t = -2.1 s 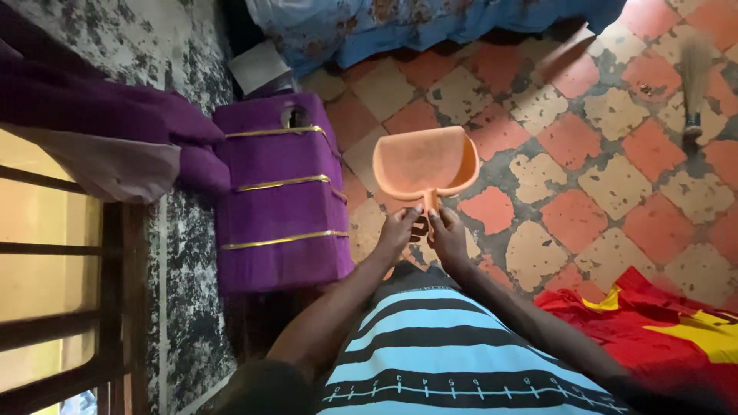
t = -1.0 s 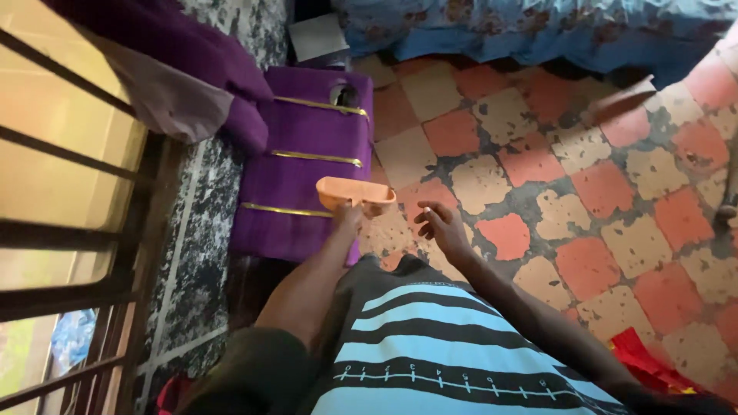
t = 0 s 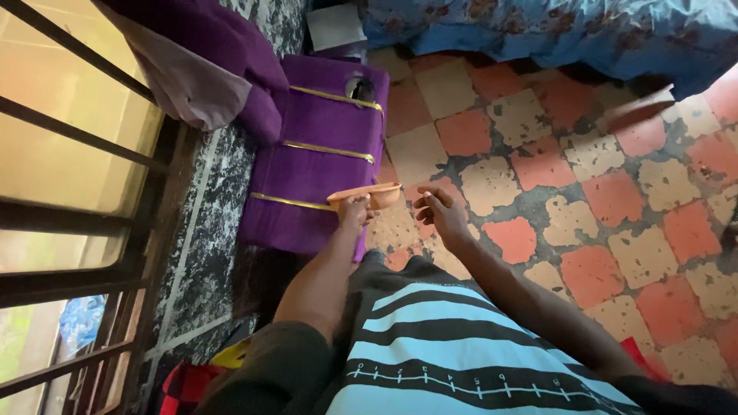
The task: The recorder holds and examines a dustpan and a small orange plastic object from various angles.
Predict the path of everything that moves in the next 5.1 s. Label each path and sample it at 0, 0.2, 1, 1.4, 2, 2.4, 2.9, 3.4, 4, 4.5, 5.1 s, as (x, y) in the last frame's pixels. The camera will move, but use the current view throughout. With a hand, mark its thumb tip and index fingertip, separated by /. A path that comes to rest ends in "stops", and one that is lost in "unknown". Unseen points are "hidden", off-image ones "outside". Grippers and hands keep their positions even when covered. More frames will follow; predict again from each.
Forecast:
orange plastic dustpan: (366, 195) (364, 195) (414, 179) (443, 186) (469, 183) (464, 195) (406, 200) (356, 197) (351, 203) (386, 188) (488, 172)
left hand: (369, 196)/(367, 198) (369, 197)/(367, 200) (412, 179)/(409, 186) (447, 189)/(445, 199) (446, 215)/(439, 213) (442, 225)/(443, 235) (412, 215)/(411, 224) (364, 202)/(364, 209) (357, 205)/(357, 216) (392, 204)/(390, 214) (444, 226)/(444, 227)
right hand: (428, 193)/(418, 191) (430, 195)/(420, 191) (438, 193)/(429, 190) (467, 195)/(440, 206) (451, 214)/(446, 208) (451, 221)/(444, 217) (444, 227)/(432, 228) (444, 230)/(433, 230) (446, 228)/(435, 227) (460, 227)/(448, 227) (461, 225)/(447, 227)

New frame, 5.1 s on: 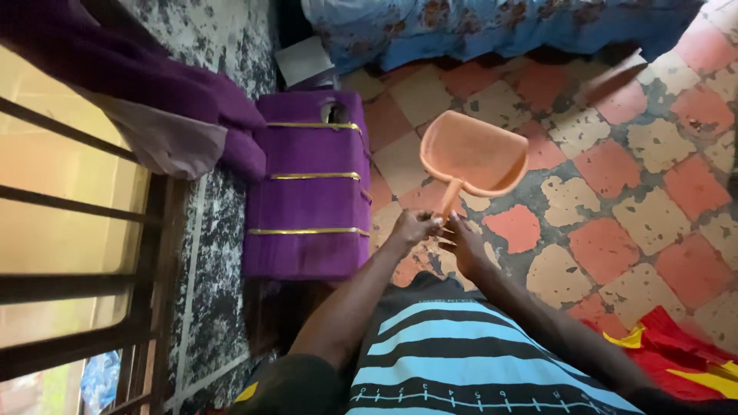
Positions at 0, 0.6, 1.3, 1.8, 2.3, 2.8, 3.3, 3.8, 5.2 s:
orange plastic dustpan: (473, 158) (472, 172) (507, 188) (418, 175) (381, 205) (378, 218) (376, 224) (369, 234) (475, 183)
left hand: (438, 219)/(440, 220) (427, 237)/(431, 234) (370, 199)/(382, 203) (415, 227)/(419, 230) (395, 231)/(395, 229) (387, 236)/(384, 240) (372, 237)/(373, 241) (372, 237)/(374, 235) (442, 237)/(443, 225)
right hand: (455, 215)/(443, 219) (432, 228)/(428, 225) (455, 225)/(454, 226) (418, 240)/(413, 234) (428, 235)/(419, 237) (443, 225)/(431, 232) (443, 226)/(433, 234) (444, 228)/(433, 235) (447, 224)/(438, 221)

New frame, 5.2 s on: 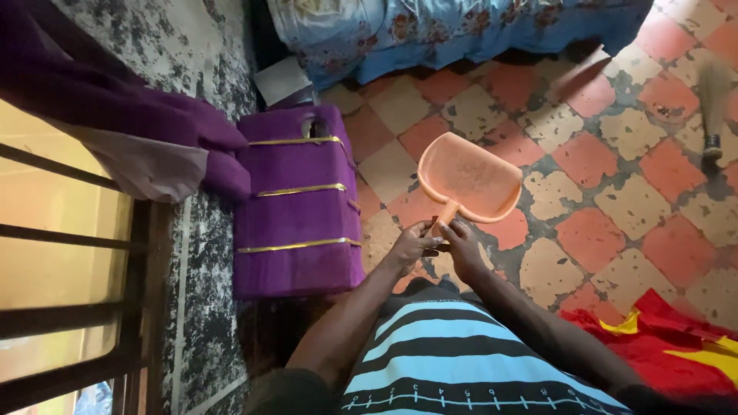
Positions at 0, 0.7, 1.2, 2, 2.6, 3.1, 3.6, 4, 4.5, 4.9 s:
orange plastic dustpan: (468, 181) (400, 198) (353, 227) (360, 228) (446, 182) (477, 189) (474, 187) (436, 175) (376, 202) (359, 216)
left hand: (440, 236)/(441, 224) (406, 228)/(406, 225) (362, 232)/(366, 235) (366, 242)/(368, 243) (424, 226)/(430, 224) (445, 237)/(451, 226) (441, 238)/(447, 227) (419, 226)/(422, 217) (380, 229)/(380, 226) (362, 231)/(365, 229)

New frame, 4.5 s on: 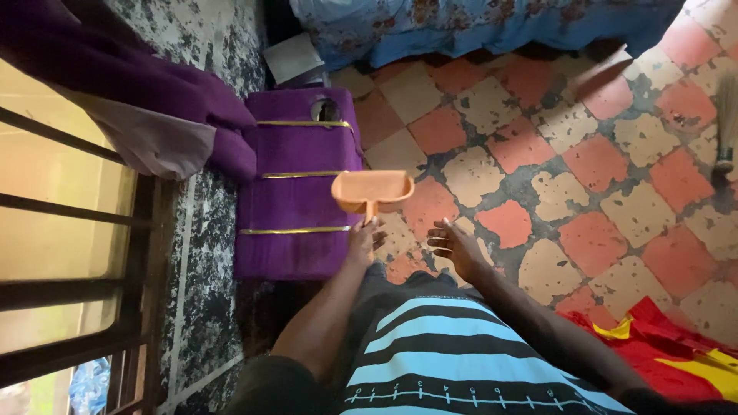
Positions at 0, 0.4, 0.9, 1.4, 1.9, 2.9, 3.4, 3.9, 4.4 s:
orange plastic dustpan: (372, 191) (354, 204) (348, 219) (361, 203) (452, 176) (488, 189) (454, 170) (419, 176) (480, 194)
left hand: (375, 219)/(376, 216) (357, 220)/(359, 218) (350, 227)/(354, 228) (363, 223)/(365, 222) (421, 216)/(427, 215) (444, 227)/(452, 220) (428, 214)/(433, 209) (417, 215)/(419, 214) (445, 231)/(450, 222)

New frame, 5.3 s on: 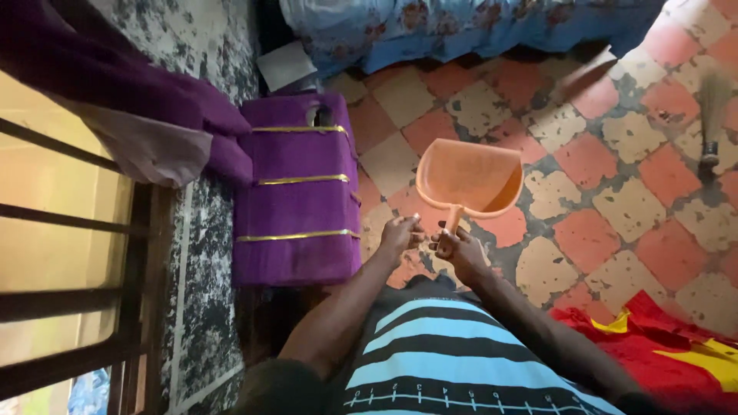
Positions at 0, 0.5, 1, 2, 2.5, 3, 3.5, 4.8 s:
orange plastic dustpan: (469, 181) (470, 182) (462, 175) (427, 175) (442, 178) (450, 183) (451, 180) (467, 177)
left hand: (416, 215)/(418, 224) (420, 216)/(423, 223) (416, 217)/(420, 221) (389, 217)/(393, 219) (374, 198)/(384, 205) (379, 189)/(386, 194) (394, 186)/(397, 191) (396, 181)/(400, 184)
right hand: (446, 231)/(441, 227) (445, 231)/(439, 227) (441, 232)/(439, 225) (452, 229)/(465, 220) (458, 235)/(473, 226) (464, 240)/(475, 233) (464, 237)/(476, 232) (470, 236)/(486, 231)

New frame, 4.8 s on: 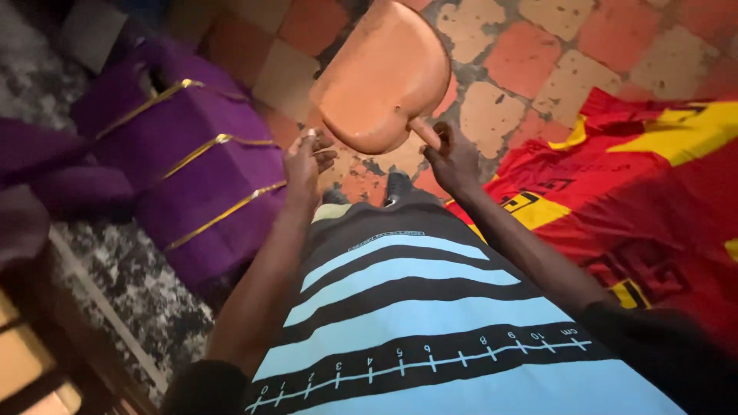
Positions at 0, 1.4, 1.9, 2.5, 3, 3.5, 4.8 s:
orange plastic dustpan: (383, 81) (430, 74) (424, 88) (408, 87) (406, 94) (404, 95) (412, 98)
left hand: (311, 133)/(321, 131) (312, 126)/(322, 125) (343, 127)/(354, 130) (357, 126)/(361, 120) (344, 121)/(343, 113) (329, 116)/(341, 123) (320, 95)/(333, 96)
right hand: (422, 147)/(436, 130) (445, 145)/(430, 154) (440, 154)/(429, 161) (436, 150)/(426, 149) (469, 125)/(467, 115) (475, 117)/(472, 115) (495, 102)/(480, 106)

